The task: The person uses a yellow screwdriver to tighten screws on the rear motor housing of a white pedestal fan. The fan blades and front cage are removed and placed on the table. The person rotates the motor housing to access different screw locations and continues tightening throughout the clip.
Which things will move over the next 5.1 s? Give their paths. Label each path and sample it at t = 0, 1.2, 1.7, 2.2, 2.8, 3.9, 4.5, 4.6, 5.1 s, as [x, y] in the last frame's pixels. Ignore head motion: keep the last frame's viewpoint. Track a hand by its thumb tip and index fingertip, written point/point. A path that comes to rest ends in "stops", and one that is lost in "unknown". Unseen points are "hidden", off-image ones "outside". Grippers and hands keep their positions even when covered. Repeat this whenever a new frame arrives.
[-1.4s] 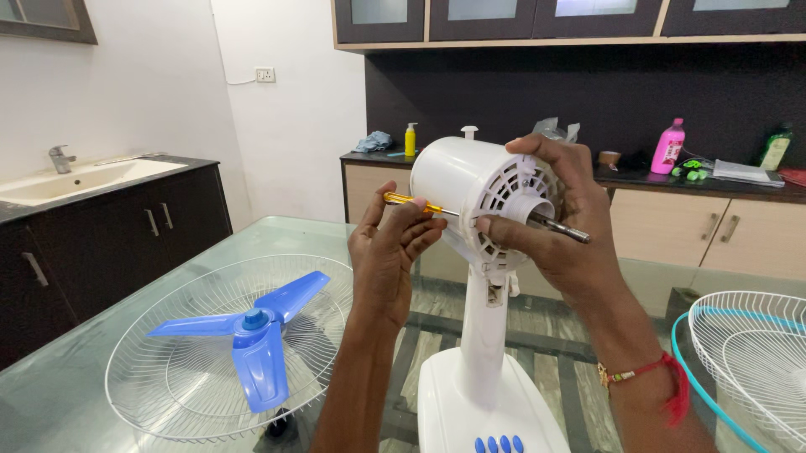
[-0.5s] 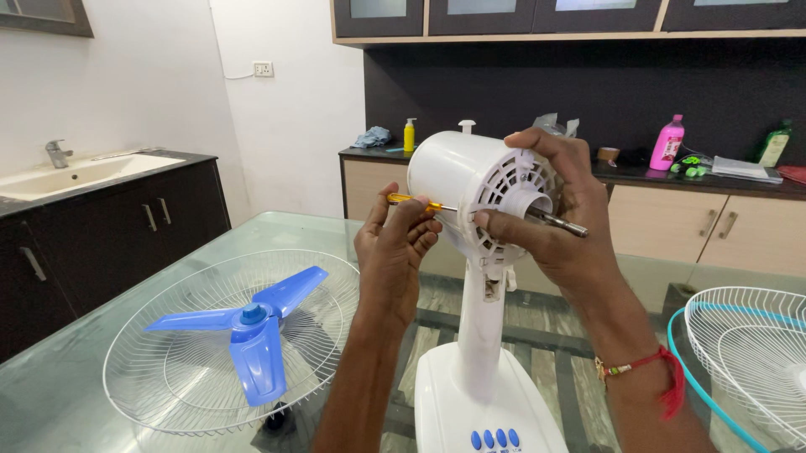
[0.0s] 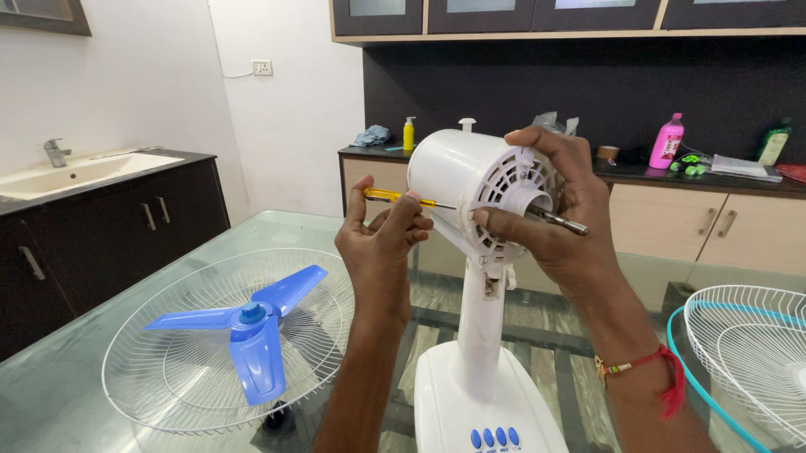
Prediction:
yellow screwdriver: [407, 199] [408, 201] [439, 230] [453, 261] [435, 268] [594, 279] [561, 289] stops
left hand: [414, 200]/[375, 181] [406, 199]/[374, 176] [452, 247]/[414, 168] [466, 263]/[426, 254] [446, 283]/[444, 259] [482, 268]/[458, 245] [483, 267]/[466, 248] [484, 269]/[468, 251] [484, 266]/[473, 259]
right hand: [478, 222]/[507, 145] [488, 227]/[542, 145] [533, 269]/[546, 259] [527, 290]/[530, 272] [514, 278]/[528, 251] [547, 274]/[661, 270] [519, 290]/[595, 285] [517, 280]/[596, 277] [517, 280]/[586, 283]

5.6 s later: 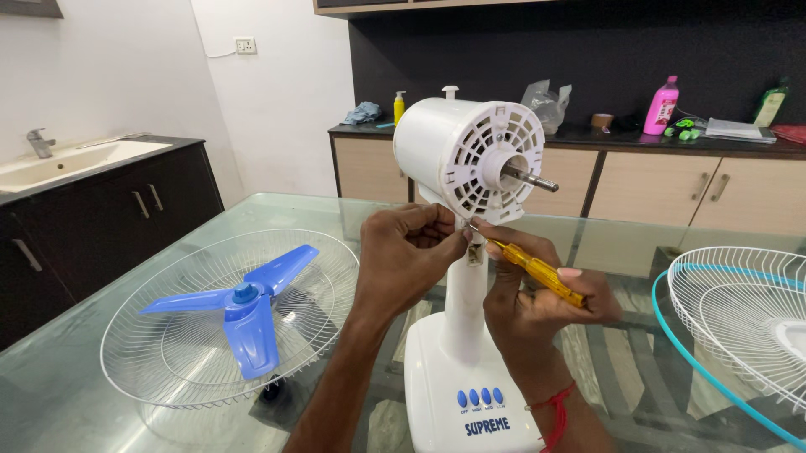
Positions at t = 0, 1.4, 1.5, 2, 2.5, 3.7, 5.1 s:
yellow screwdriver: [531, 267] [523, 232] [510, 230] [428, 221] [376, 194] [395, 197] [400, 201]
left hand: [467, 232]/[462, 222] [453, 233]/[441, 215] [456, 234]/[447, 214] [435, 228]/[429, 198] [361, 192]/[348, 154] [379, 196]/[371, 168] [380, 192]/[381, 183]
right hand: [498, 245]/[544, 268] [490, 249]/[578, 209] [482, 239]/[523, 209] [464, 256]/[490, 223] [472, 230]/[575, 163] [474, 225]/[524, 177] [473, 225]/[524, 180]

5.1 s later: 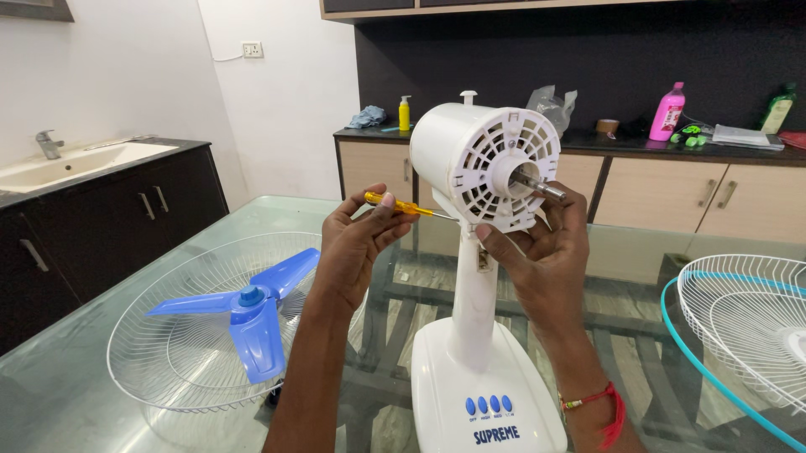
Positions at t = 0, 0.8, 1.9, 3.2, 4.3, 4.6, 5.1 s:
yellow screwdriver: [407, 206] [420, 206] [417, 209] [422, 212] [425, 215] [418, 213] [407, 206]
left hand: [388, 198]/[388, 189] [409, 197]/[401, 180] [406, 201]/[397, 192] [413, 203]/[407, 193] [414, 203]/[413, 197] [409, 205]/[397, 192] [401, 199]/[384, 180]
right hand: [481, 232]/[532, 187] [473, 238]/[556, 166] [474, 237]/[546, 151] [471, 240]/[542, 154] [466, 235]/[536, 159] [464, 236]/[535, 161] [466, 240]/[534, 165]

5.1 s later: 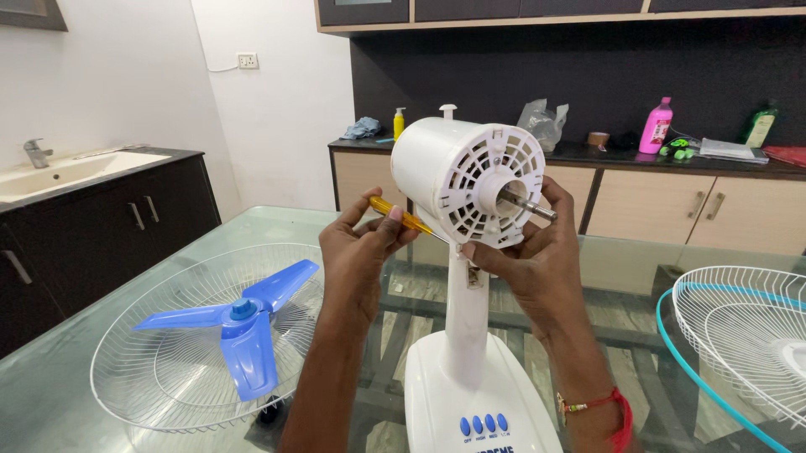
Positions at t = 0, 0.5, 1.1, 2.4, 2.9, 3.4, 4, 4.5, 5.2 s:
yellow screwdriver: [405, 218] [409, 220] [380, 207] [634, 221] [607, 218] [620, 218] [621, 232] [609, 273] [569, 303]
white fan motor housing: [469, 181] [481, 176] [485, 183] [487, 181] [491, 182] [503, 181] [506, 181] [507, 181] [496, 182]
left hand: [400, 211]/[383, 191] [400, 213]/[381, 199] [378, 202]/[344, 162] [502, 253]/[427, 191] [480, 230]/[467, 201] [459, 227]/[474, 217] [512, 249]/[432, 179] [510, 252]/[443, 178] [504, 247]/[449, 179]
right hand: [465, 253]/[532, 179] [466, 245]/[538, 181] [481, 240]/[554, 188] [598, 243]/[589, 235] [569, 218]/[559, 211] [584, 222]/[573, 211] [586, 228]/[664, 196] [562, 254]/[688, 253] [527, 268]/[578, 302]

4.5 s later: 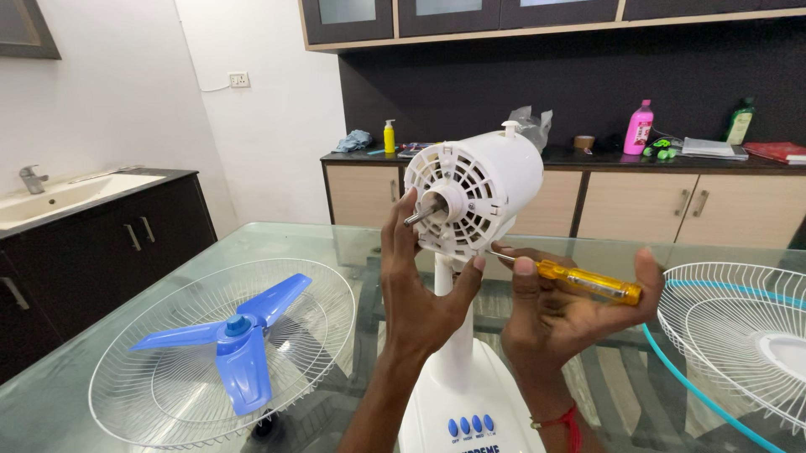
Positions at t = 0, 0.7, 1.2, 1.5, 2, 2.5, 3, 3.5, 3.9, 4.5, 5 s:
yellow screwdriver: [569, 277] [531, 308] [538, 308] [540, 305] [538, 311] [543, 297] [530, 317] [512, 320] [505, 319] [534, 315] [537, 305]
left hand: [478, 260]/[409, 192] [472, 255]/[416, 193] [478, 252]/[418, 192] [485, 255]/[427, 198] [479, 249]/[445, 184] [477, 250]/[441, 186] [476, 250]/[443, 188] [474, 249]/[443, 188] [476, 250]/[451, 186] stops
right hand: [526, 261]/[639, 256] [493, 276]/[538, 307] [502, 278]/[544, 299] [513, 281]/[558, 292] [512, 291]/[535, 292] [527, 288]/[544, 280] [513, 299]/[516, 298] [504, 296]/[504, 297] [499, 302]/[498, 296] [518, 291]/[519, 287] [522, 277]/[519, 286]

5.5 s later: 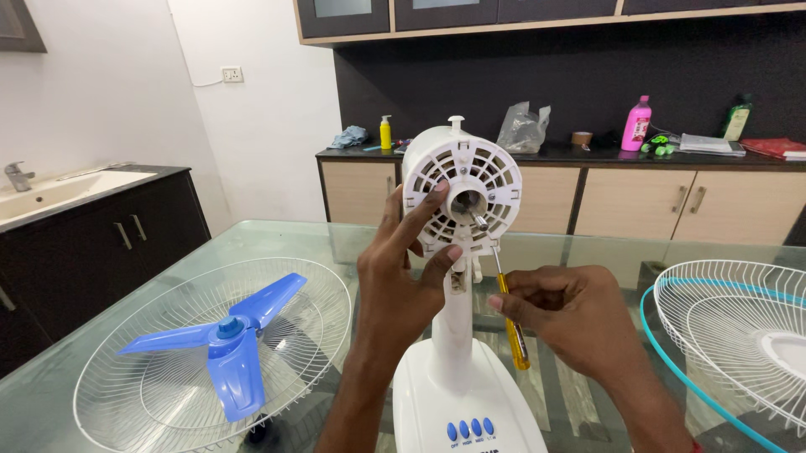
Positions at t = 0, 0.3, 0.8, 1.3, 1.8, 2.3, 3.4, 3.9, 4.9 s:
yellow screwdriver: [510, 317] [502, 313] [504, 317] [502, 316] [508, 309] [520, 295] [497, 308] [492, 320] [478, 321]
left hand: [462, 252]/[444, 186] [457, 254]/[434, 185] [443, 251]/[434, 188] [431, 247]/[430, 187] [459, 243]/[437, 188] [439, 242]/[432, 187] [439, 247]/[434, 187] [429, 246]/[431, 185] [464, 260]/[419, 187]
right hand: [496, 300]/[505, 291] [491, 300]/[495, 282] [487, 284]/[488, 283] [489, 302]/[492, 291] [497, 299]/[502, 283] [502, 296]/[512, 274] [495, 299]/[490, 282] [479, 308]/[480, 280] [465, 318]/[470, 264]

